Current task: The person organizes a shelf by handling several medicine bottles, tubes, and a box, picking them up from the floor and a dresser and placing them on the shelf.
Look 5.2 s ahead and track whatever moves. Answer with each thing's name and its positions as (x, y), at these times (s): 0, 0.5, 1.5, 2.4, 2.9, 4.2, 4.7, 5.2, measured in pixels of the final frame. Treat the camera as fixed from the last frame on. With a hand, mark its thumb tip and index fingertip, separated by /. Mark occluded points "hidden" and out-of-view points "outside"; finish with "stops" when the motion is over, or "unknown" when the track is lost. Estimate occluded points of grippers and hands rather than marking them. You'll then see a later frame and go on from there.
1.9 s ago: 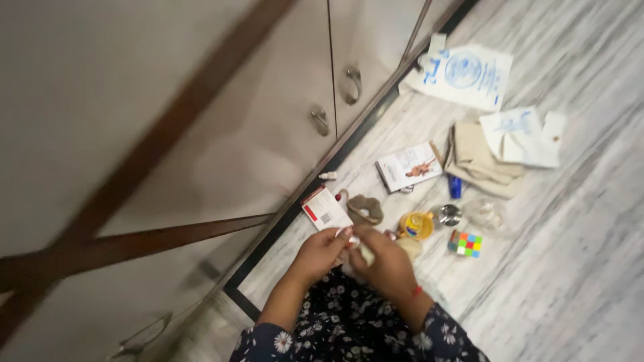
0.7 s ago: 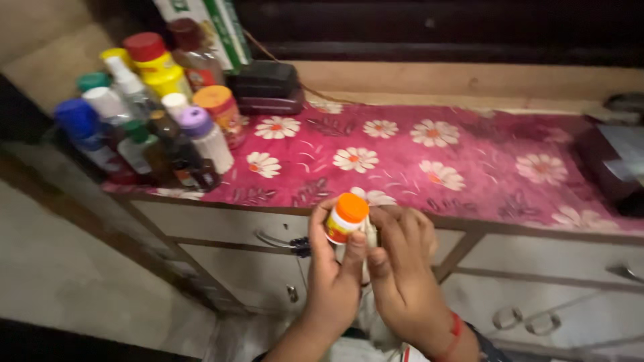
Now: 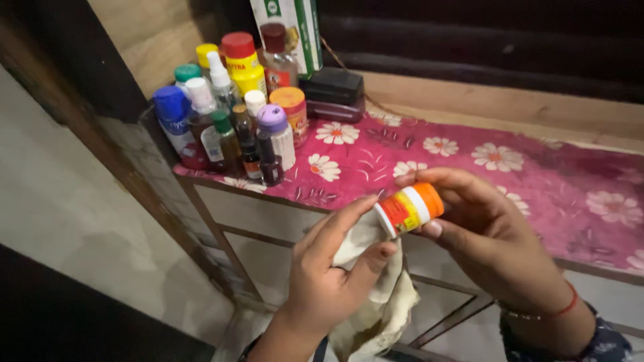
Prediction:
cream cleaning cloth: (377, 292) (388, 311) (400, 338) (379, 341) (378, 355) (354, 308) (332, 279) (332, 273)
small orange-capped medicine jar: (409, 209) (425, 229) (421, 274) (429, 280) (455, 286) (435, 213) (323, 118) (310, 120)
left hand: (394, 245)/(369, 196) (426, 270)/(388, 210) (391, 258)/(424, 273) (411, 265)/(425, 284) (459, 323)/(449, 266) (391, 251)/(381, 224) (366, 196)/(354, 196) (362, 197)/(351, 197)
right hand: (433, 226)/(418, 176) (450, 248)/(434, 195) (452, 305)/(431, 278) (450, 319)/(445, 287) (493, 260)/(468, 271) (443, 244)/(443, 203) (323, 126)/(329, 102) (332, 129)/(326, 119)

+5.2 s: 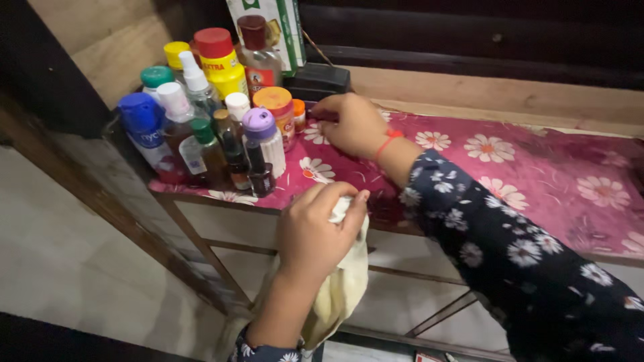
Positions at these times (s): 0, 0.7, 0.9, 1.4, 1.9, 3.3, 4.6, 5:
cream cleaning cloth: (340, 279) outside outside outside outside outside outside outside
left hand: (364, 194)/(353, 195) outside outside outside outside outside outside outside
right hand: (321, 123)/(314, 113) outside outside outside outside outside outside outside

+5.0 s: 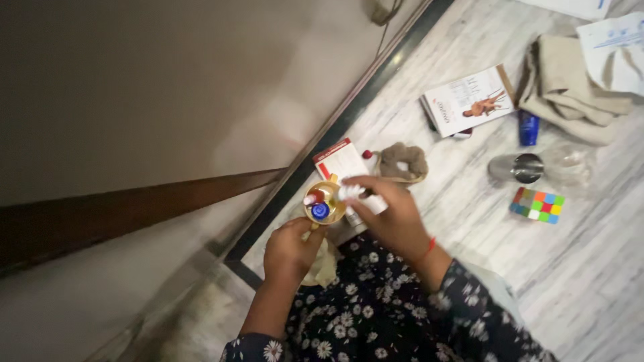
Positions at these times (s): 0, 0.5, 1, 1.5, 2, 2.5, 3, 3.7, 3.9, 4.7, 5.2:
cream cleaning cloth: (322, 265) (324, 257) (318, 268) (331, 266) (295, 233) (290, 238) (286, 237) outside outside hidden hidden
yellow two-handled mug: (324, 203) (306, 205) (298, 225) (317, 224) (335, 231) (347, 236) (343, 227) (269, 286) outside hidden hidden
small red bottle with pale pink cap: (315, 197) (293, 198) (287, 219) (307, 218) (323, 224) (337, 227) (332, 219) (257, 273) outside hidden hidden
tiny white bottle: (349, 192) (318, 203) (312, 222) (331, 221) (347, 230) (361, 235) (358, 228) (299, 270) (236, 361) hidden hidden
flat red and white medicine box: (344, 171) (343, 173) (317, 177) stops
brown scrunchie with red beads: (401, 163) (401, 163) (401, 163) (403, 160) (355, 209) stops
dark dropper bottle with white label: (462, 134) (462, 134) (462, 134) (462, 134) (457, 122) (373, 194) stops
small blue plastic bottle: (528, 128) (528, 128) (528, 128) (528, 128) (528, 128) (514, 121) (501, 115) (367, 133) stops
left hand: (324, 227)/(316, 227) (313, 227)/(304, 226) (302, 247)/(295, 234) (322, 249)/(315, 240) (338, 256)/(331, 247) (346, 264)/(344, 247) (343, 259)/(344, 240) (275, 324)/(272, 307) outside unknown
right hand: (348, 200)/(348, 180) (344, 215)/(371, 174) (381, 193)/(390, 183) (411, 168)/(415, 157) (456, 140)/(470, 113) (506, 137)/(539, 129) (478, 129)/(480, 124) (291, 323)/(277, 238) outside unknown

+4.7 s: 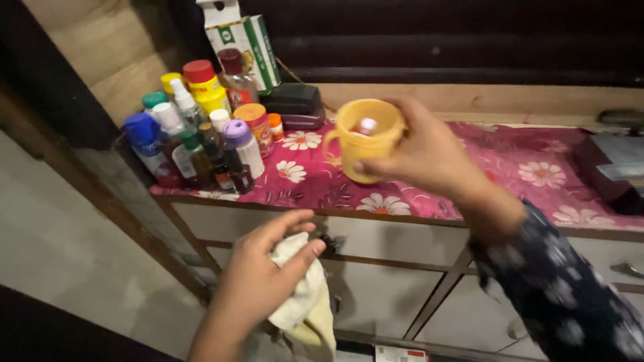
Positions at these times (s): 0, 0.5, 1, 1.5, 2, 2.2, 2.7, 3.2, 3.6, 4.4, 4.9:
cream cleaning cloth: (304, 297) (293, 286) (310, 284) (313, 288) (319, 289) (322, 296) (378, 330) outside outside outside outside
yellow two-handled mug: (366, 141) (305, 125) (307, 125) (303, 128) (299, 129) (295, 136) stops
small red bottle with pale pink cap: (365, 127) (300, 110) (301, 110) (294, 113) (290, 115) (288, 107) stops
left hand: (321, 248)/(309, 215) (305, 231)/(294, 213) (323, 232)/(313, 215) (332, 235)/(322, 222) (339, 236)/(328, 224) (346, 244)/(338, 233) outside/(451, 349) outside outside (551, 361)/(545, 353) outside/(599, 352)
right hand: (365, 165)/(384, 110) (307, 140)/(322, 108) (307, 145)/(324, 119) (311, 145)/(322, 127) (312, 148)/(327, 121) (345, 142)/(363, 92) outside/(566, 360) outside outside outside (616, 354)/(563, 344)

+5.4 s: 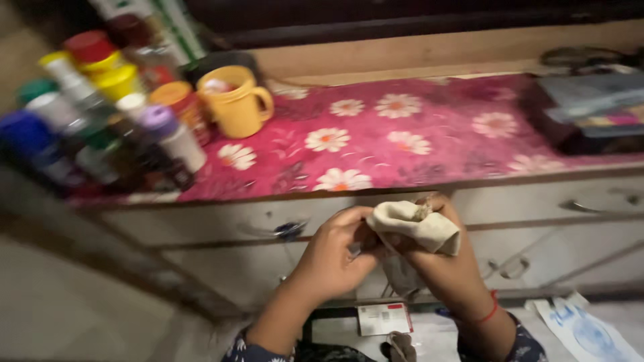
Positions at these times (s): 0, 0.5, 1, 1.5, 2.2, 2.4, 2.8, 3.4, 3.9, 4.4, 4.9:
cream cleaning cloth: (413, 231) (295, 243) (362, 267) (478, 336) (486, 346) (482, 344) (513, 311) (445, 269) (270, 276) (249, 273) (394, 311)
dark dropper bottle with white label: (366, 237) (375, 274) (385, 318) (385, 318) outside (535, 361) (540, 336) (488, 308) (258, 169) (201, 159) (213, 173)
left hand: (374, 254)/(378, 230) (263, 191)/(260, 178) (288, 255)/(281, 242) outside/(481, 314) (485, 345)/(474, 329) (483, 336)/(467, 321) (528, 307)/(519, 305) (455, 264)/(446, 253) (283, 246)/(258, 243) (259, 248)/(237, 247) (409, 310)/(394, 289)
right hand: (395, 240)/(415, 213) (298, 216)/(301, 188) (362, 269)/(365, 242) (504, 336)/(476, 323) outside outside (521, 342)/(524, 322) (503, 312)/(462, 303) (252, 195)/(255, 159) (207, 179)/(209, 166) (421, 241)/(419, 220)

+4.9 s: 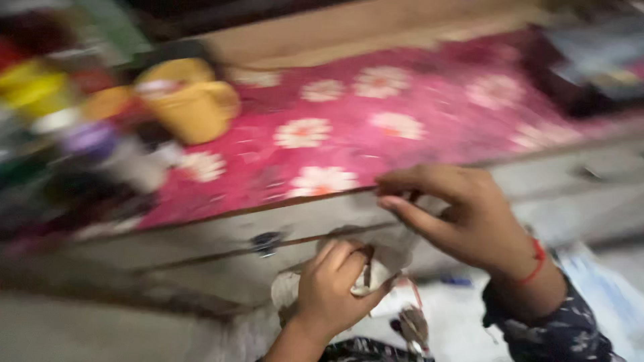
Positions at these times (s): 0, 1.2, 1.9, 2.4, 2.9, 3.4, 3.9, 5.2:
cream cleaning cloth: (370, 277) (510, 301) (539, 315) (581, 324) (528, 343) (510, 314) (385, 326) (262, 302)
small blue plastic bottle: (456, 281) (446, 315) (495, 325) (556, 328) outside (545, 331) (517, 231) (128, 176)
left hand: (387, 274)/(368, 253) (511, 307)/(499, 293) (544, 298)/(527, 282) outside/(592, 304) (540, 341)/(533, 305) (553, 333)/(543, 306) (378, 296)/(374, 273) (288, 307)/(281, 288)
right hand: (389, 194)/(386, 170) (473, 324)/(475, 311) (548, 323)/(532, 310) (587, 339)/(580, 301) outside (532, 360)/(569, 332) (550, 236)/(522, 200) (213, 195)/(219, 181)

